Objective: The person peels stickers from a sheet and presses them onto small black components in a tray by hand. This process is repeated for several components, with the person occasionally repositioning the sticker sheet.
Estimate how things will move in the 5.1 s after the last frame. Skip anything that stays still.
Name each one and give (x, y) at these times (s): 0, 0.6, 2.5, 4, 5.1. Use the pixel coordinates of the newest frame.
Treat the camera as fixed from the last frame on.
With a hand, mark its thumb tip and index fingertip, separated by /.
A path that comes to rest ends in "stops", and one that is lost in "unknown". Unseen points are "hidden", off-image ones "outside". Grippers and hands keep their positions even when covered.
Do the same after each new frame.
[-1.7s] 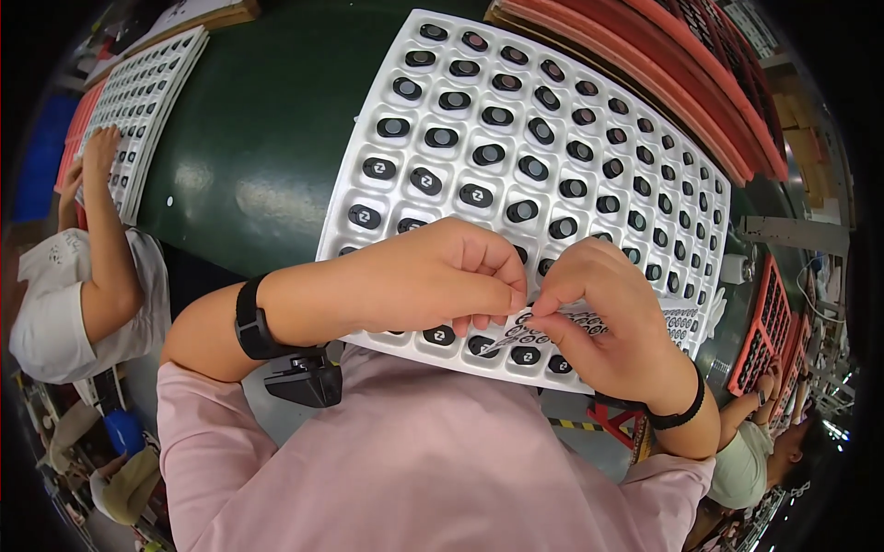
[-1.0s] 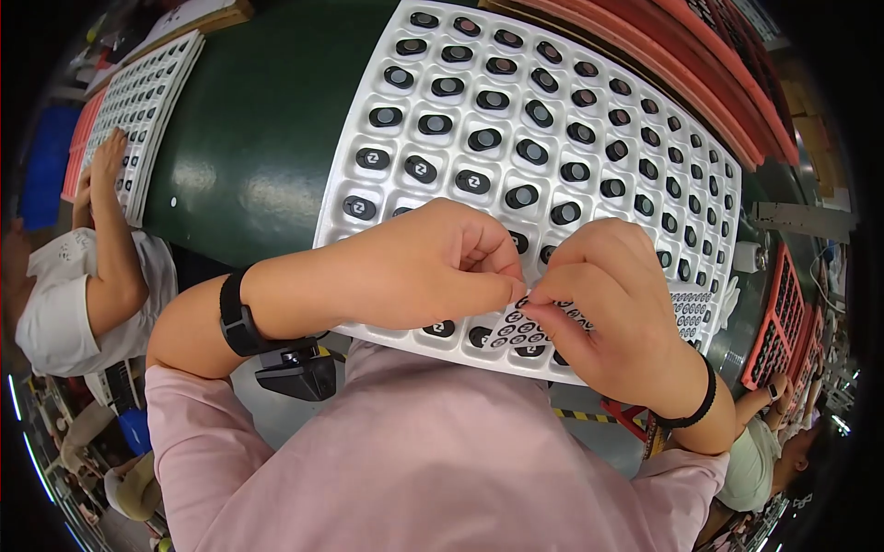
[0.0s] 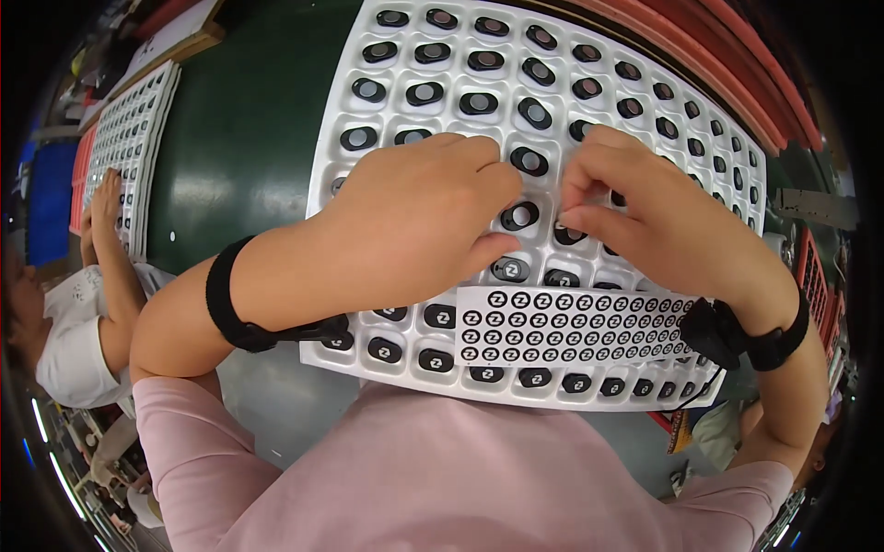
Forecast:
round black logo sticker: (559, 224) (527, 219) (517, 226) (523, 222) (516, 215)
right hand: (580, 222)/(586, 211) (549, 210)/(548, 205) (540, 210)/(544, 201) (551, 207)/(548, 195) (584, 270)/(563, 251)

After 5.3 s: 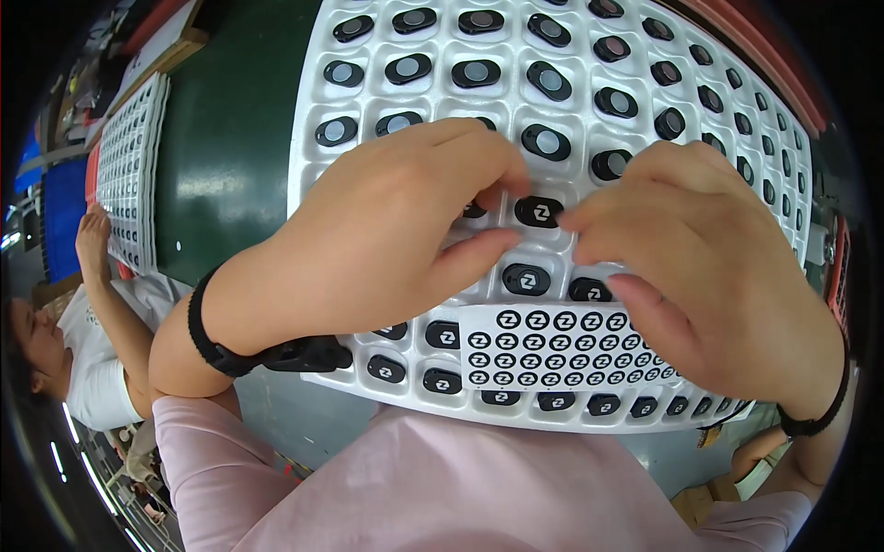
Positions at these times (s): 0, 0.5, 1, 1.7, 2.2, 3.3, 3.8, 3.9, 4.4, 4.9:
white sheet of round logo stickers: (597, 348) (589, 348) (584, 346) (576, 321) (617, 327) stops
round black logo sticker: (508, 319) (534, 318) (541, 312) (594, 290) (625, 229) (580, 235) (578, 237) (578, 238) (576, 236) (536, 218)
left hand: (489, 246)/(499, 207) (490, 327)/(495, 300) (493, 317)/(507, 298) (474, 274)/(483, 257) (554, 253)/(580, 216) (559, 236)/(580, 210) unknown
right hand: (616, 291)/(593, 271) (583, 317)/(582, 306) (580, 316)/(580, 308) (625, 289)/(633, 276) (659, 220)/(662, 208) (632, 222)/(628, 217) (631, 220)/(629, 213) (630, 220)/(629, 212) (629, 214)/(632, 208) (647, 231)/(657, 223)

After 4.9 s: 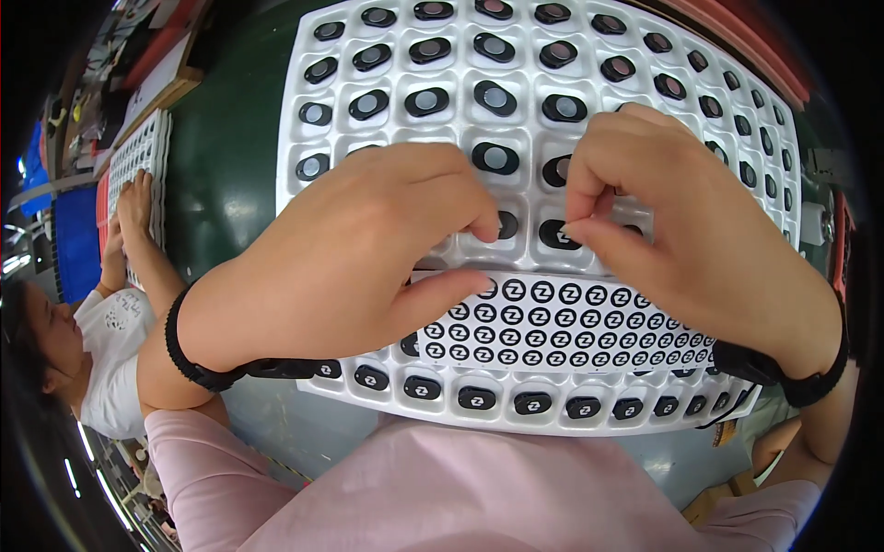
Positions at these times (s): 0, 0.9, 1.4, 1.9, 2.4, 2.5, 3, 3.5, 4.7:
white sheet of round logo stickers: (569, 323) (551, 336) (559, 316) (632, 303) (610, 350) (603, 344) (597, 338) stops
round black logo sticker: hidden (497, 304) (529, 310) (632, 219) (650, 233) (650, 240) (617, 240) stops
left hand: (462, 272)/(477, 235) (479, 290)/(487, 291) (458, 281)/(461, 273) (521, 276)/(567, 247) (502, 324)/(533, 297) (498, 314)/(526, 287) (574, 255)/(587, 220) (582, 254)/(577, 221) (569, 247)/(586, 216)
right hand: (593, 226)/(600, 216) (524, 303)/(529, 291) (559, 292)/(574, 276) (652, 218)/(660, 204) (670, 233)/(678, 221) (670, 239)/(676, 227) (639, 228)/(636, 218) (630, 230)/(631, 223) (632, 225)/(632, 219)

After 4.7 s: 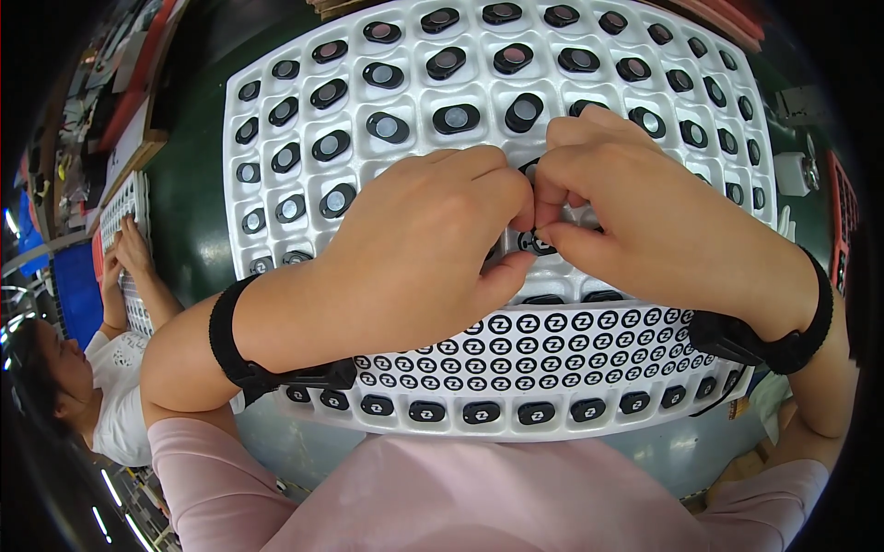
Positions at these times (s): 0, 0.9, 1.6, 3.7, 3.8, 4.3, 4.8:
white sheet of round logo stickers: (529, 349) (529, 349) (529, 349) (508, 338) (511, 338) (531, 347) (558, 350)
round black logo sticker: hidden hidden hidden (473, 304) (476, 305) (626, 271) (615, 230)
left hand: (504, 257)/(512, 225) (477, 268)/(530, 246) (427, 258)/(468, 233) (448, 314)/(432, 299) (447, 315)/(434, 299) (436, 332)/(434, 305) (527, 278)/(541, 244)
right hand: (566, 224)/(566, 217) (667, 251)/(681, 240) (683, 327)/(692, 325) (483, 305)/(474, 301) (486, 307)/(474, 303) (634, 284)/(650, 261) (631, 224)/(639, 218)

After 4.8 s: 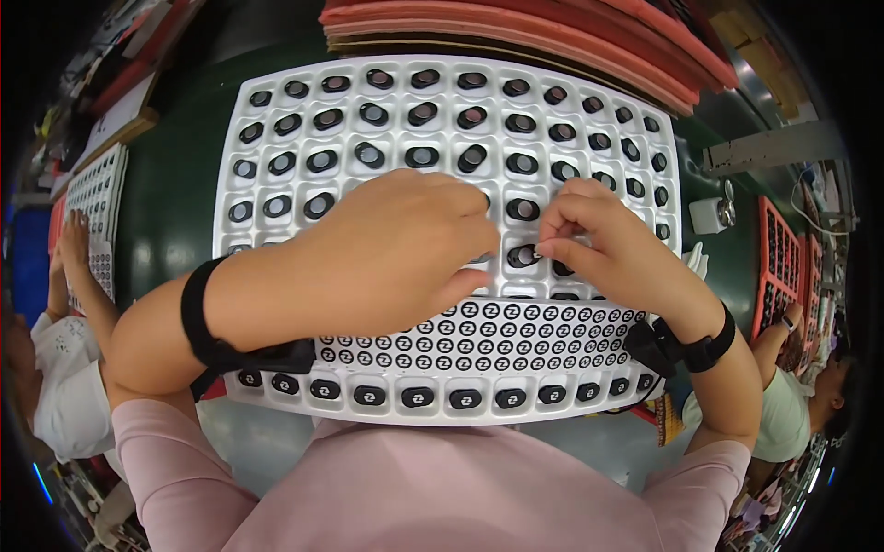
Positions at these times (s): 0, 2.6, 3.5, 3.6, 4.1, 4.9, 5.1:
round black logo sticker: (536, 253) (522, 263) (524, 261) stops
right hand: (549, 248)/(555, 243) (540, 259)/(547, 252) (569, 327)/(557, 307) (568, 327)/(556, 305) (571, 316)/(562, 298) (448, 318)/(441, 306) (448, 320)/(441, 308)

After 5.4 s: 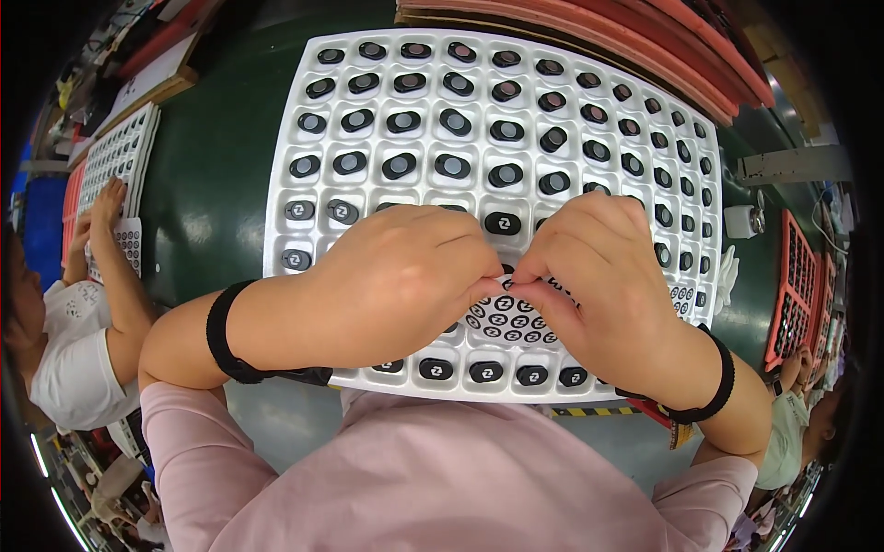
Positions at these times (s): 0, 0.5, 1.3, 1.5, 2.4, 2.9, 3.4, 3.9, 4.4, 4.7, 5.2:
white sheet of round logo stickers: (564, 312) (560, 309) (593, 311) stops
round black logo sticker: (508, 284) (634, 249) stops
left hand: (481, 291)/(485, 277) (450, 286)/(461, 263) (579, 266)/(605, 261) (581, 270)/(605, 259) (569, 263)/(607, 252) (568, 264)/(607, 251) (567, 266)/(606, 252) (566, 262)/(610, 251) (573, 248)/(611, 243) (599, 233)/(612, 220) (602, 240)/(592, 218)
right hand: (526, 291)/(533, 281) (639, 256)/(656, 242) (642, 247)/(642, 243) (638, 246)/(639, 242) (637, 244)/(634, 242) (636, 243)/(634, 240) (635, 245)/(633, 240) (644, 246)/(643, 237) (706, 342)/(718, 334) (679, 375)/(693, 372) (663, 358)/(675, 362)

